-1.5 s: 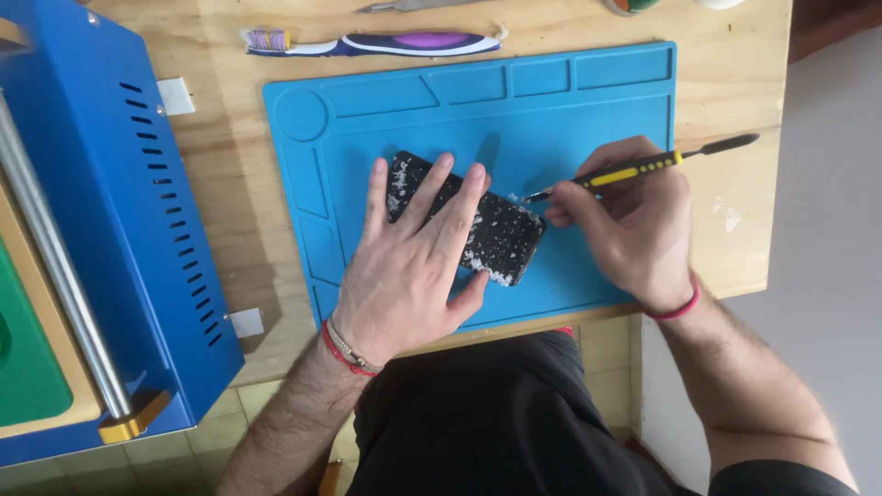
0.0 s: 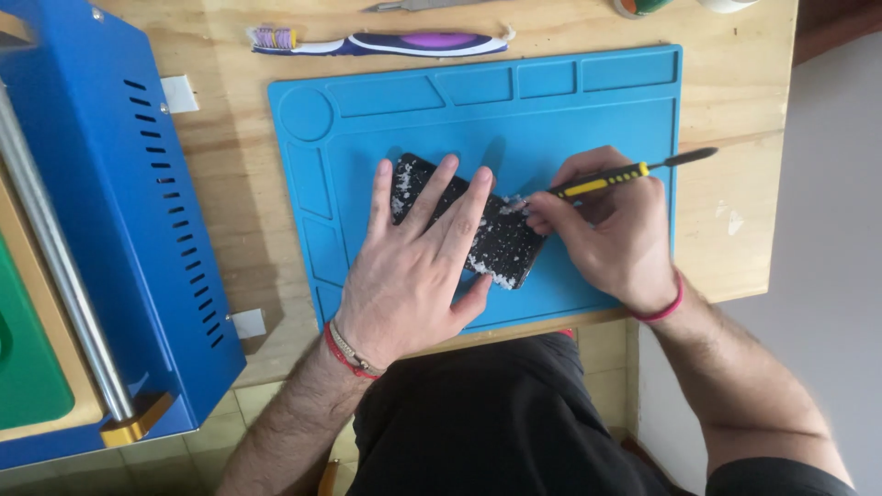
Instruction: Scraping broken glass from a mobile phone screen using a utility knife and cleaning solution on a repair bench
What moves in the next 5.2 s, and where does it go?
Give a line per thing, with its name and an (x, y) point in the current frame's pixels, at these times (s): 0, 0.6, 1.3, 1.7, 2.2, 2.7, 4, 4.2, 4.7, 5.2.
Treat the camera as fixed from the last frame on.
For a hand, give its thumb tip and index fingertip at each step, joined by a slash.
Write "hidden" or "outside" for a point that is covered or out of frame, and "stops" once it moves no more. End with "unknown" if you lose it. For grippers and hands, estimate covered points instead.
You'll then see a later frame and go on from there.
yellow and black metal pry tool: (609, 179) (580, 192) (608, 172) (564, 209) (589, 183) (540, 223) (540, 208) (576, 184) (687, 155) (738, 160)
left hand: (489, 275)/(488, 179) (487, 275)/(488, 180) (488, 277)/(487, 180) (486, 274)/(486, 179) (486, 275)/(485, 180) (489, 276)/(486, 180) (492, 275)/(469, 169) (492, 276)/(472, 169) (496, 276)/(462, 173) (401, 231)/(344, 162)
right hand: (534, 194)/(556, 187) (506, 215)/(527, 199) (532, 185)/(555, 182) (493, 229)/(512, 215) (513, 199)/(536, 190) (478, 248)/(491, 233) (478, 238)/(495, 226) (506, 197)/(525, 192) (617, 164)/(634, 156) (667, 177)/(690, 175)

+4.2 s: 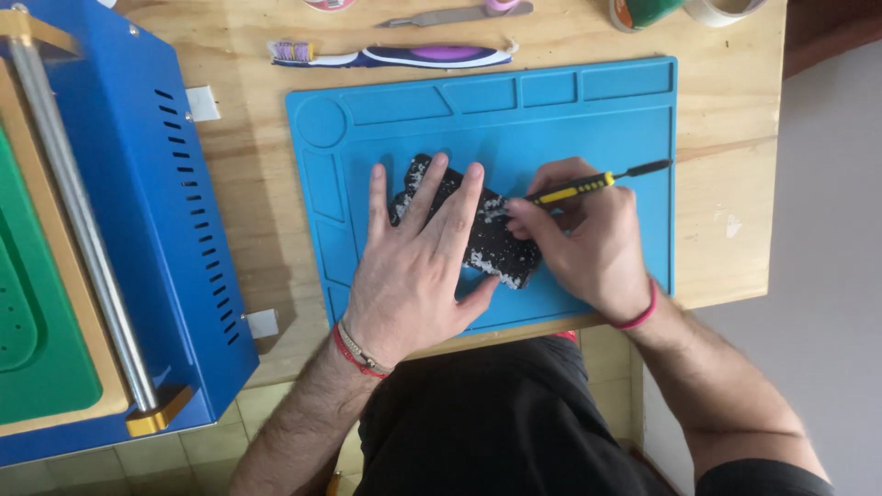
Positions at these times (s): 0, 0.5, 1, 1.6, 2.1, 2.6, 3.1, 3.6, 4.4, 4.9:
black phone screen with white residue: (470, 222) (474, 224) (487, 223) (487, 223) (513, 258) (503, 262) (495, 261) (480, 270) (486, 244) (489, 226)
yellow and black metal pry tool: (579, 189) (685, 160) (735, 166) (679, 218) (599, 145) stops
left hand: (498, 277)/(480, 173) (503, 277)/(470, 177) (414, 231)/(359, 166) (443, 310)/(411, 267) (455, 316)/(418, 205) (484, 336)/(410, 205) (467, 332)/(398, 205) (468, 335)/(383, 202) (472, 333)/(368, 197) (461, 288)/(382, 201)
right hand: (511, 201)/(530, 195) (617, 168)/(634, 160) (666, 182)/(689, 179) (638, 179)/(656, 183) (666, 73)/(664, 76) (494, 274)/(490, 224) (453, 328)/(400, 245) (420, 241)/(427, 185) (410, 228)/(415, 181) (431, 162)/(427, 148)

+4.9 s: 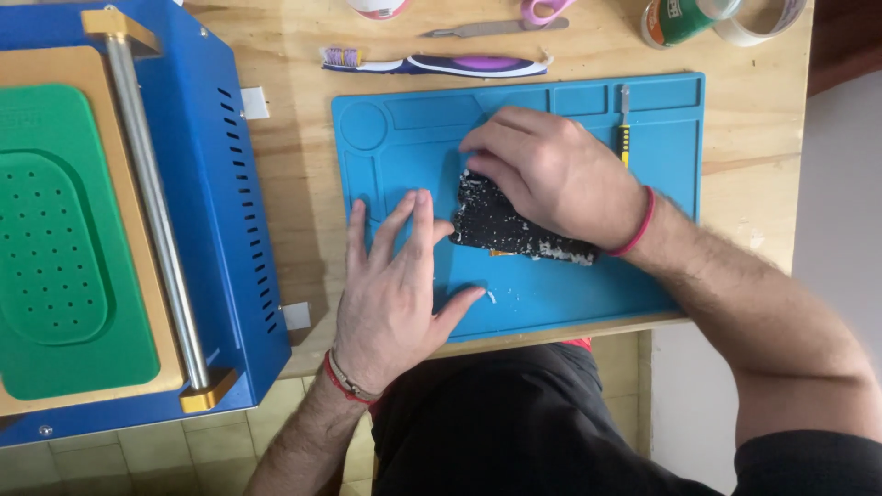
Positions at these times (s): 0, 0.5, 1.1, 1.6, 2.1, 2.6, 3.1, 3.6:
black phone screen with white residue: (525, 223) (532, 212) (553, 227) (552, 227) (548, 227) (544, 226) (541, 229) (533, 233)
left hand: (491, 285)/(423, 196) (499, 293)/(448, 199) (551, 305)/(476, 202) (520, 296)/(470, 213) (519, 296)/(471, 213) (515, 295)/(470, 210) stops
right hand: (469, 161)/(465, 148) (576, 154)/(550, 137) (553, 346)/(572, 271) (547, 339)/(552, 236) (577, 310)/(633, 201) (565, 314)/(583, 213) (557, 351)/(587, 226) (555, 274)/(526, 166)

